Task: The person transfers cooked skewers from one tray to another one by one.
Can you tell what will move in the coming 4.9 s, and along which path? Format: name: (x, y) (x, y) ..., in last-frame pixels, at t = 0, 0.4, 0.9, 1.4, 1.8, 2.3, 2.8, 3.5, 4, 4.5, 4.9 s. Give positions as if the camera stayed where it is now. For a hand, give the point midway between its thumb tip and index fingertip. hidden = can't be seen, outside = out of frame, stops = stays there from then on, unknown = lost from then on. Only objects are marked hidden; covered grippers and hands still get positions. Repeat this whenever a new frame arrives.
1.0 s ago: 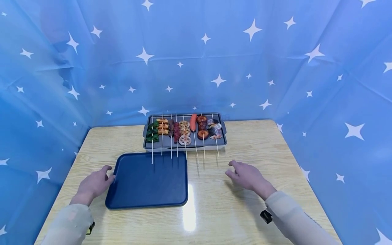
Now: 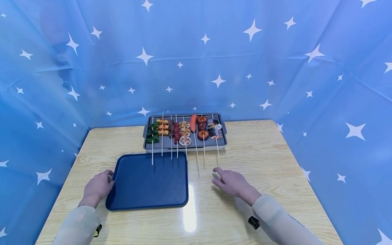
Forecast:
dark blue serving tray: (149, 180) (150, 182) (161, 185) (174, 185) (184, 183) (189, 180) stops
left hand: (117, 179) (118, 180) (128, 182) (141, 183) (150, 181) (156, 179) stops
right hand: (218, 176) (217, 178) (217, 181) (218, 178) (225, 176) (230, 173) (231, 174) (231, 170) (225, 151) (222, 149) (222, 148)

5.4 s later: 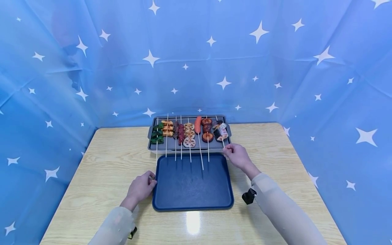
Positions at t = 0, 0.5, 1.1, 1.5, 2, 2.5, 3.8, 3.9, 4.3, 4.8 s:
fish chunk skewer: (220, 131) (223, 131) (229, 143) (234, 159) (230, 171) (226, 172) (220, 174) stops
right hand: (229, 150) (232, 152) (247, 170) (257, 188) (255, 198) (245, 200) (228, 202) (228, 203) (229, 204) (230, 205)

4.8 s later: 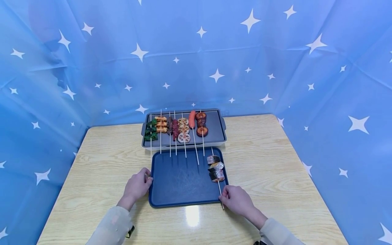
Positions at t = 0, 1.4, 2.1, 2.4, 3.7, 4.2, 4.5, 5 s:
brown mushroom skewer: (202, 124) (202, 124) (202, 124) (202, 124) (203, 126) (208, 128) (210, 136) (212, 150)
right hand: (227, 199) (224, 164) (211, 153) (210, 150) (212, 152) (218, 160) (226, 170) (235, 182)

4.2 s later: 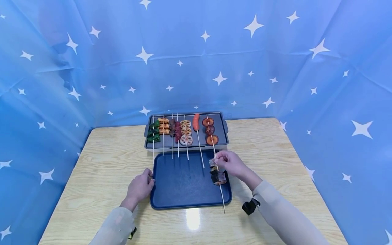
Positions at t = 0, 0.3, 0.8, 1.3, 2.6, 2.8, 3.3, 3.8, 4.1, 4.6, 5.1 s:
brown mushroom skewer: (210, 131) (213, 138) (214, 152) (216, 162) (208, 165) stops
right hand: (221, 162) (228, 172) (237, 184) (243, 194) (220, 201) (217, 200) (216, 200) stops

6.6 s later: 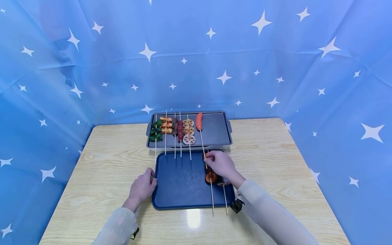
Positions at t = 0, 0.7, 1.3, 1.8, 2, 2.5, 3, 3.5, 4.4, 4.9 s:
sausage skewer: (199, 122) (199, 122) (198, 123) (199, 124) (203, 128) (202, 143) (198, 158) (198, 162) stops
right hand: (210, 159) (208, 157) (207, 158) (208, 167) (210, 173) (216, 195) (216, 212) (213, 213) (210, 210) (209, 208)

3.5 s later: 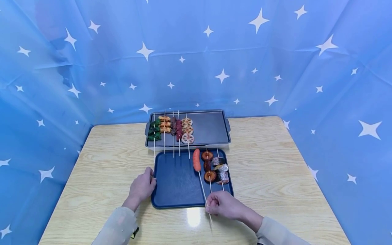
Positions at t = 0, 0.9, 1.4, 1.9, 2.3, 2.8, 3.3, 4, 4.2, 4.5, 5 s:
right hand: (212, 211) (209, 208) (208, 206) (208, 202) (209, 199) (208, 197) (208, 178) (199, 160) (197, 156) (196, 154) (193, 153)

